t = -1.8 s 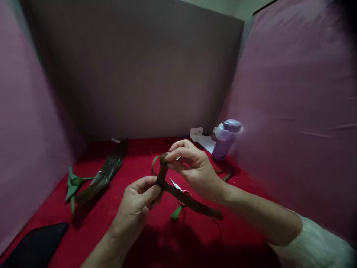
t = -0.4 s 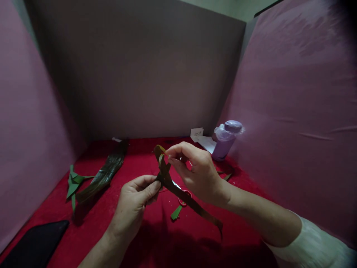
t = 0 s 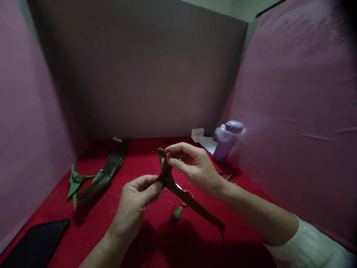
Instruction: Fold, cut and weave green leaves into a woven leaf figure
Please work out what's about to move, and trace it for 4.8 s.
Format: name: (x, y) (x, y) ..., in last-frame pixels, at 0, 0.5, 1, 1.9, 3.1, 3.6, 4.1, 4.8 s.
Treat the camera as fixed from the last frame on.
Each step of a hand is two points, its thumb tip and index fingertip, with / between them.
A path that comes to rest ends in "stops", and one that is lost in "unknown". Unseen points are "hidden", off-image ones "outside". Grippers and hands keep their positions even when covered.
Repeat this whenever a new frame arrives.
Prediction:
left hand: (163, 183)/(162, 180) (163, 182)/(162, 180) (163, 180)/(153, 159) (160, 179)/(154, 167) (163, 182)/(160, 170) (164, 183)/(160, 171) (163, 181)/(160, 170) (165, 183)/(162, 174)
right hand: (170, 160)/(165, 153) (171, 166)/(166, 160) (171, 172)/(164, 170) (171, 178)/(167, 176) (167, 172)/(161, 170) (172, 174)/(166, 173) (167, 174)/(167, 171) (167, 175)/(162, 175)

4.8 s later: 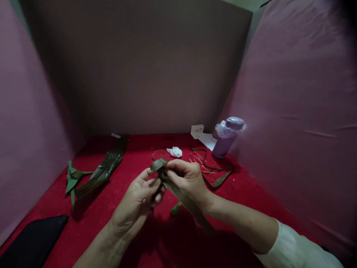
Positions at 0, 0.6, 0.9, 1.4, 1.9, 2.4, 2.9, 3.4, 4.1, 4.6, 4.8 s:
partly woven dark green leaf strip: (162, 175) (162, 175) (163, 174) (161, 177) (158, 179) (161, 184) (161, 185) (161, 184) (164, 178) (160, 170) (159, 169)
left hand: (164, 180)/(161, 170) (163, 179)/(159, 170) (164, 179)/(162, 173) (161, 181)/(163, 174) (160, 183)/(164, 177) (159, 186)/(166, 178) (159, 186)/(167, 180) (159, 186)/(162, 177) (162, 178)/(162, 175) (160, 179)/(159, 169) (161, 181)/(159, 170)
right hand: (165, 172)/(161, 171) (167, 171)/(166, 174) (168, 176)/(166, 175) (169, 181)/(167, 177) (164, 179)/(161, 173) (165, 179)/(167, 180) (164, 182)/(164, 183) (165, 181)/(167, 185) (173, 158)/(173, 161) (168, 160)/(167, 158) (164, 161)/(166, 158)

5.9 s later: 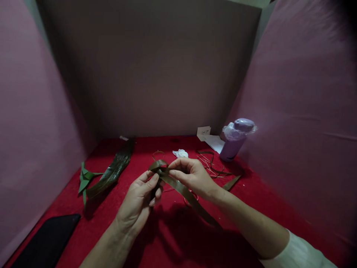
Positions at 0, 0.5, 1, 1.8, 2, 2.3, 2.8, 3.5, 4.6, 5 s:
right hand: (169, 171)/(170, 172) (168, 174)/(164, 174) (168, 175)/(163, 175) (165, 176)/(166, 178) (165, 176)/(166, 178) (165, 176)/(165, 177) (164, 180)/(165, 181) (165, 180)/(163, 181) (170, 174)/(169, 175) (169, 174)/(171, 174)

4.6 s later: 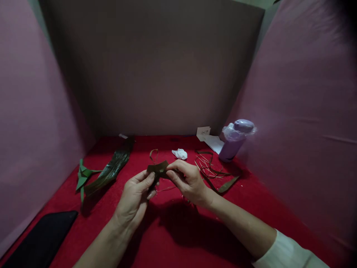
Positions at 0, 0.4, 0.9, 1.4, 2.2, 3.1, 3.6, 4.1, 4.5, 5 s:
partly woven dark green leaf strip: (160, 170) (160, 168) (158, 168) (153, 167) (156, 171) (160, 172) stops
left hand: (160, 175)/(158, 170) (157, 173)/(157, 170) (158, 173)/(154, 170) (154, 171)/(150, 169) (157, 175)/(152, 170) (160, 175)/(155, 170) (159, 176)/(155, 173) (164, 182)/(157, 172) (162, 176)/(163, 178) (162, 176)/(160, 180)
right hand: (169, 173)/(167, 173) (167, 173)/(169, 172) (165, 179)/(169, 181) (165, 190)/(169, 187) (164, 183)/(161, 177) (167, 172)/(165, 177) (166, 179)/(167, 182) (162, 171)/(167, 176) (163, 171)/(167, 177) (166, 170)/(168, 178)

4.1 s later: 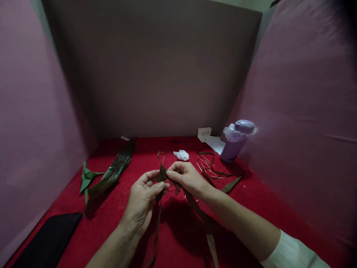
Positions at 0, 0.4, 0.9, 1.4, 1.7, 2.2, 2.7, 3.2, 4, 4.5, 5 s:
partly woven dark green leaf strip: (163, 176) (162, 176) (164, 176) (163, 175) (170, 179) (170, 190) (170, 179) (167, 176) (163, 177) (164, 181) (161, 184)
left hand: (167, 183)/(160, 173) (165, 177)/(165, 179) (165, 178)/(163, 181) (162, 176)/(161, 177) (164, 187)/(162, 178) (157, 197)/(168, 198) (163, 187)/(165, 178) (168, 180)/(168, 177) (164, 178)/(163, 178) (165, 177)/(166, 177) (162, 175)/(159, 180)
right hand: (165, 173)/(170, 177) (165, 172)/(169, 178) (168, 171)/(171, 179) (170, 175)/(168, 182) (175, 174)/(168, 176) (183, 180)/(168, 178) (183, 180)/(170, 181) (175, 179)/(173, 182) (167, 176)/(167, 183) (167, 178)/(168, 185) (165, 184)/(169, 192)

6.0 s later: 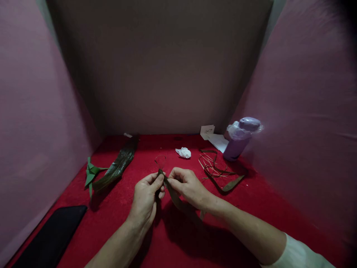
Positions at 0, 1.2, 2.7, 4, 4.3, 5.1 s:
partly woven dark green leaf strip: (164, 177) (166, 173) (158, 164) stops
left hand: (167, 175)/(166, 176) (159, 171)/(165, 172) (143, 168)/(142, 169) (150, 172)/(146, 169) (143, 166)/(141, 165) (146, 169)/(143, 167)
right hand: (169, 180)/(173, 186) (171, 173)/(177, 178) (178, 169)/(182, 174) (177, 175)/(175, 175) (182, 160)/(182, 164) (174, 173)/(177, 176)

